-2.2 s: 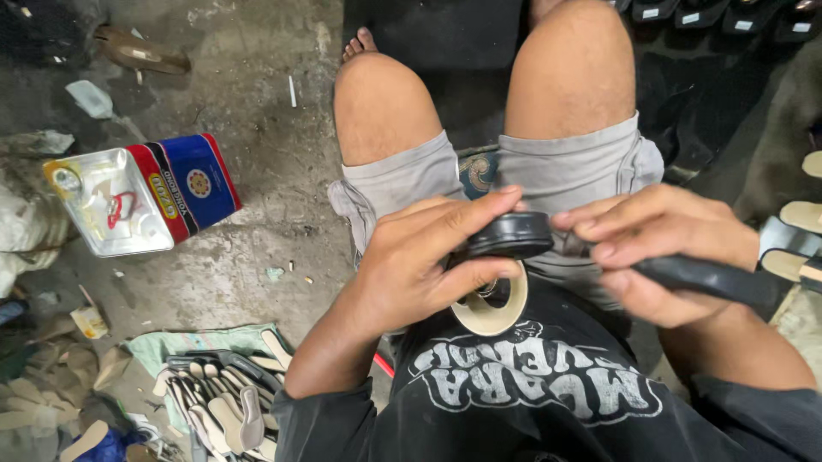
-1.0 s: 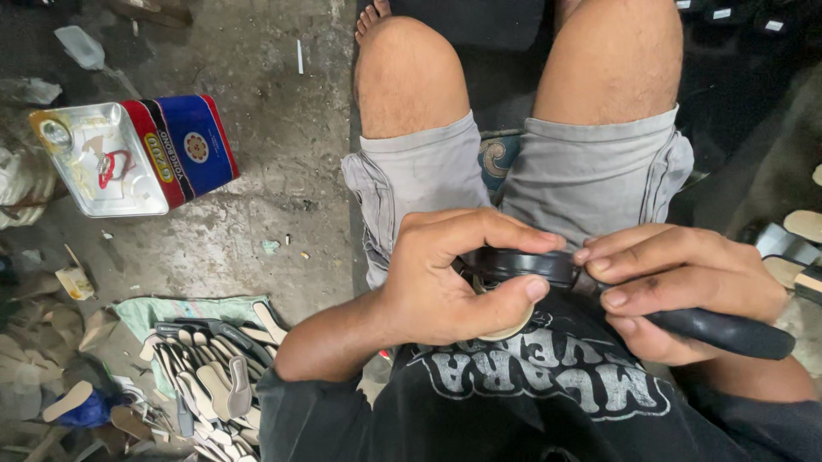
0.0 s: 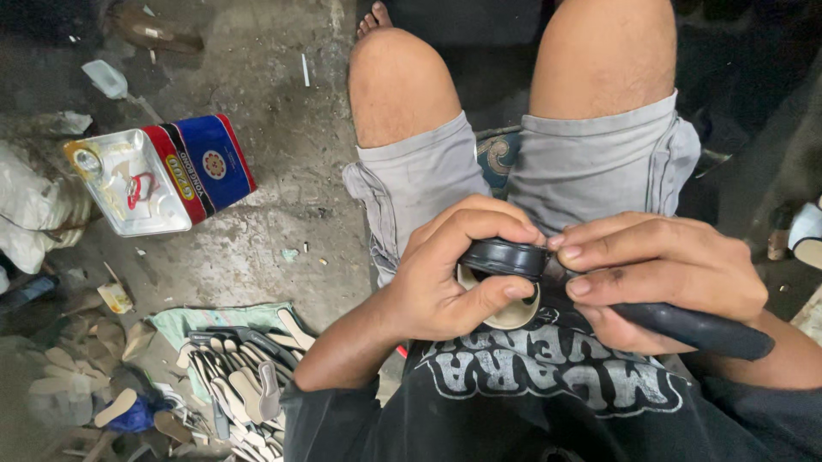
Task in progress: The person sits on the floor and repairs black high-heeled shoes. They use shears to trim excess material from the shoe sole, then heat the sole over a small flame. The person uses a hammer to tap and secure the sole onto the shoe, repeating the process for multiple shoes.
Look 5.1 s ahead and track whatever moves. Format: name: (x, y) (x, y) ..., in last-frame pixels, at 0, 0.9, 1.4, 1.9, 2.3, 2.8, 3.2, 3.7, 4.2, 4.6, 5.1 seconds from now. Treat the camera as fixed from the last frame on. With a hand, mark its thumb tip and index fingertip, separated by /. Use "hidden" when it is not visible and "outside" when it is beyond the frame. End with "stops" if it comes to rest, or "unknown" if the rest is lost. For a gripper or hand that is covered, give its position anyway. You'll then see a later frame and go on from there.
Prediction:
black sandal with gold ornament: (502, 272) (489, 256) (473, 239) (459, 235) (497, 222) (540, 197) (546, 132) (512, 200) (520, 198) (521, 205) (513, 187)
hammer with black handle: (668, 318) (630, 280) (604, 261) (577, 253) (718, 254) (712, 188) (642, 226) (626, 269) (630, 272) (636, 265) (640, 259)
left hand: (531, 289)/(517, 236) (509, 273)/(498, 210) (500, 260)/(473, 202) (482, 255)/(449, 195) (452, 248)/(395, 206) (458, 207)/(472, 179) (541, 221)/(521, 172) (526, 261)/(484, 120) (529, 269)/(488, 133) (531, 268)/(490, 145) (533, 268)/(482, 89)
right hand: (576, 292)/(584, 282) (552, 262)/(559, 252) (534, 249)/(536, 237) (519, 246)/(519, 234) (634, 221)/(636, 196) (639, 190)/(659, 144) (562, 242)/(591, 186) (567, 274)/(568, 251) (572, 273)/(573, 260) (578, 273)/(578, 260) (579, 267)/(576, 255)

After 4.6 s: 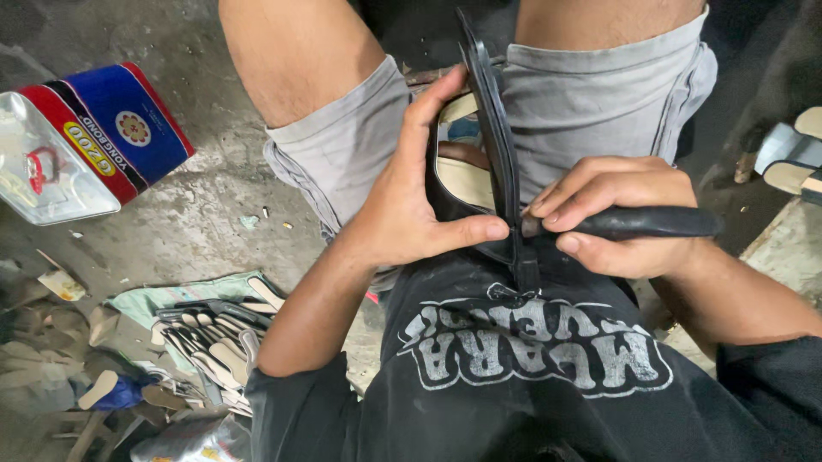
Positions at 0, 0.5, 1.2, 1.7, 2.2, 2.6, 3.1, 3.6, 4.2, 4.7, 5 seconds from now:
black sandal with gold ornament: (485, 160) (474, 146) (484, 185) (491, 187) (495, 200) (495, 212) (484, 193) (499, 187) (475, 198) (484, 209) (472, 214)
hammer with black handle: (623, 223) (633, 222) (679, 221) (708, 215) (734, 240) (754, 186) (709, 174) (774, 161) (630, 212) (625, 224) (623, 232)
left hand: (502, 234)/(442, 85) (505, 244)/(416, 4) (517, 231)/(497, 78) (521, 214)/(518, 79) (526, 211)/(533, 105) (526, 193)/(539, 120) (515, 199)/(509, 72) (530, 190)/(529, 73) (505, 238)/(519, 128) (502, 242)/(509, 179) (506, 250)/(497, 224)
right hand: (556, 236)/(556, 222) (560, 235)/(556, 222) (582, 228)/(584, 215) (591, 225)/(596, 212) (602, 224)/(604, 207) (622, 208)/(617, 190) (596, 190)/(589, 164) (641, 197)/(633, 171) (559, 231)/(553, 221) (557, 238)/(552, 229) (556, 251)/(553, 242)

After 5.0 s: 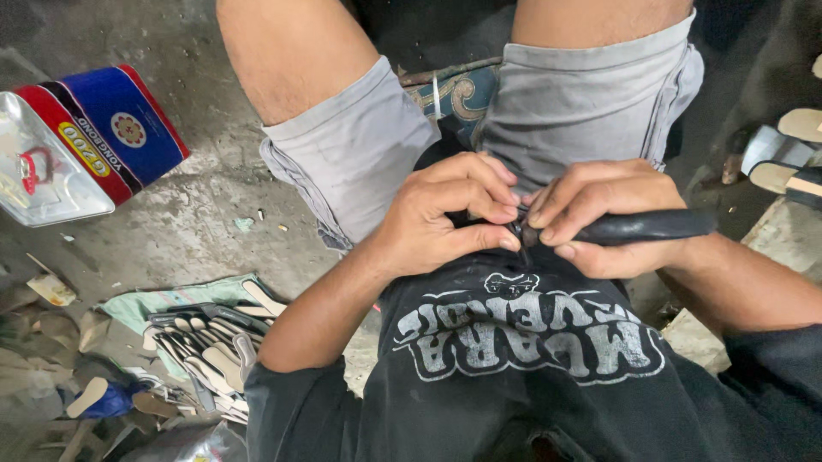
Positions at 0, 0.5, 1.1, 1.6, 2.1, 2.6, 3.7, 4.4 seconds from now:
black sandal with gold ornament: (478, 212) (457, 160) (484, 180) (491, 178) (494, 184) (514, 201) (495, 176) (509, 172)
hammer with black handle: (623, 228) (625, 253) (614, 230) (615, 216) (642, 262) (640, 269) (632, 269) (661, 262)
left hand: (510, 247)/(502, 221) (520, 281)/(519, 249) (510, 266)/(527, 172) (518, 255)/(545, 173) (527, 297)/(538, 153) (554, 254)/(530, 157) (523, 276)/(503, 130) (529, 273)/(534, 142)
right hand: (559, 248)/(556, 239) (566, 280)/(559, 270) (564, 259)/(551, 246) (565, 253)/(551, 239) (583, 287)/(579, 275) (561, 265)/(576, 224) (567, 282)/(574, 269) (578, 278)/(580, 261)

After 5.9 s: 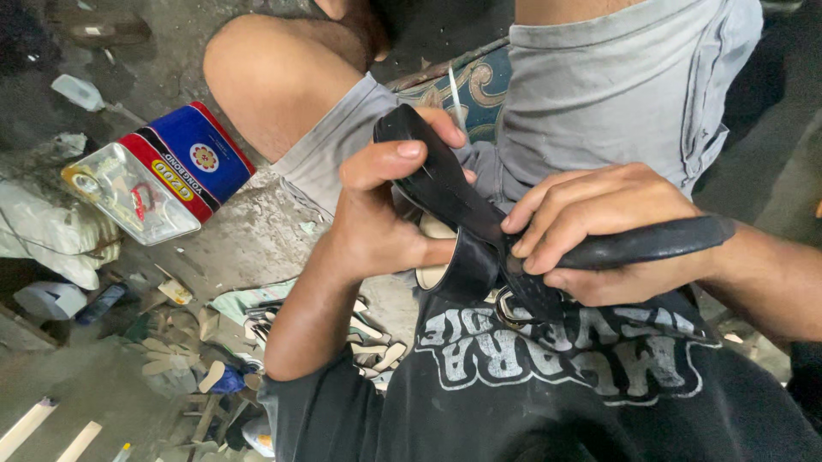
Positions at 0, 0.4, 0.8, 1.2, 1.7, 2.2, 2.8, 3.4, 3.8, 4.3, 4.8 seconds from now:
black sandal with gold ornament: (469, 225) (481, 229) (471, 231) (473, 240) (477, 254) (461, 240) (443, 205) (354, 183) (463, 39) (432, 154) (436, 194)
hammer with black handle: (629, 246) (635, 234) (610, 241) (609, 193) (618, 197) (605, 179) (627, 187) (659, 193) stops
left hand: (485, 250)/(422, 151) (488, 249)/(438, 158) (465, 232)/(430, 133) (453, 220)/(425, 142) (472, 245)/(454, 171) (439, 197)/(399, 101) (395, 109)/(438, 66) (285, 265)/(256, 156) (452, 242)/(410, 201) (418, 138)/(417, 135) (338, 238)/(361, 160)
right hand: (549, 276)/(545, 264) (551, 272)/(536, 259) (523, 247)/(518, 233) (533, 227)/(522, 213) (540, 248)/(522, 236) (615, 186)/(564, 132) (617, 177)/(598, 139) (589, 258)/(558, 184) (489, 136)/(482, 63) (493, 182)/(475, 172) (514, 202)/(502, 186)

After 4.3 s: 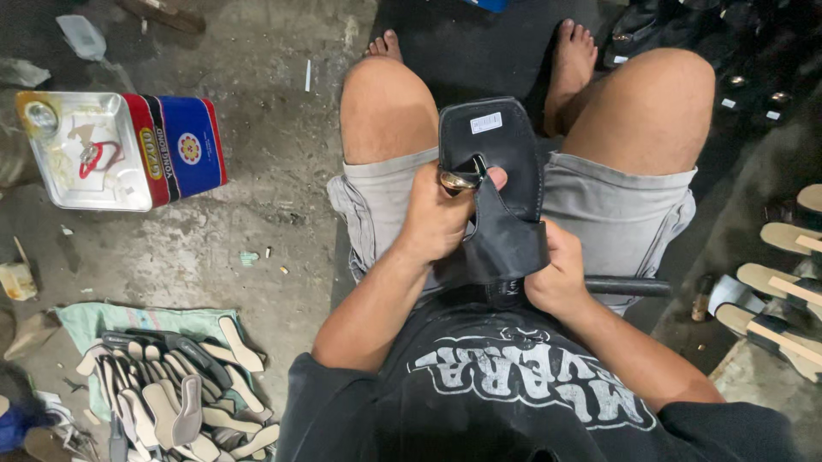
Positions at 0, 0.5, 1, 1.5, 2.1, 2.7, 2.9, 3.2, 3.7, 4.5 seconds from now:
black sandal with gold ornament: (495, 199) (502, 221) (500, 234) (509, 153) (494, 151) (338, 184) (328, 171) (324, 153) (321, 160) outside
left hand: (500, 181)/(494, 181) (451, 211)/(482, 170) (491, 180)/(508, 155) (441, 126)/(548, 127) (419, 98)/(511, 102) (305, 196)/(331, 170) (314, 190)/(343, 178) (315, 183)/(332, 185) (323, 147)/(296, 157) (555, 141)/(556, 108)
right hand: (517, 240)/(505, 229) (527, 259)/(520, 246) (529, 260)/(517, 252) (514, 232)/(507, 219) (515, 267)/(513, 217) (587, 195)/(590, 187) (589, 192)/(593, 187) (579, 193)/(585, 186) (564, 197)/(568, 188) (724, 141)/(813, 82)

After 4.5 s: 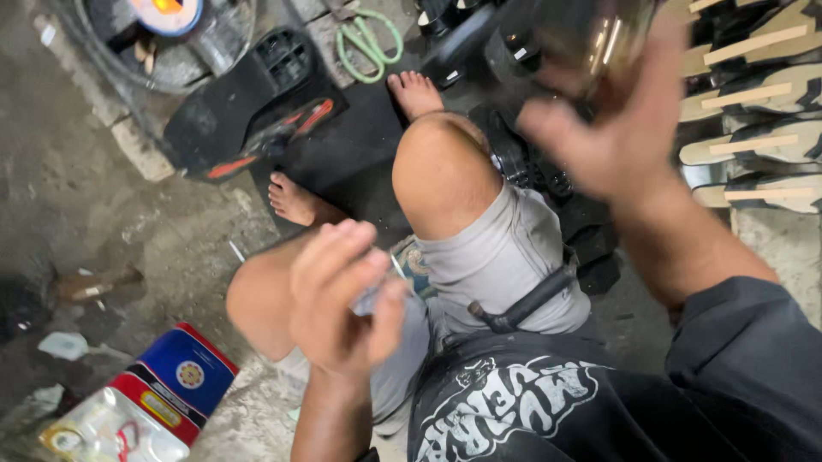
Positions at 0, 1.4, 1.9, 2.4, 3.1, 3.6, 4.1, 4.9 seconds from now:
green-handled shears: (360, 32) (360, 32) (360, 32) (360, 32) (360, 32) (412, 21) (466, 5) (478, 349)
black heeled shoe sole: hidden hidden hidden hidden (232, 18) (194, 192) (334, 401) (419, 380)
left hand: (393, 274)/(375, 256) (421, 187)/(404, 163) (416, 185)/(399, 159) (414, 128)/(398, 77) (264, 59)/outside (129, 216)/(115, 167) (318, 425)/(268, 360) (433, 397)/(399, 366)

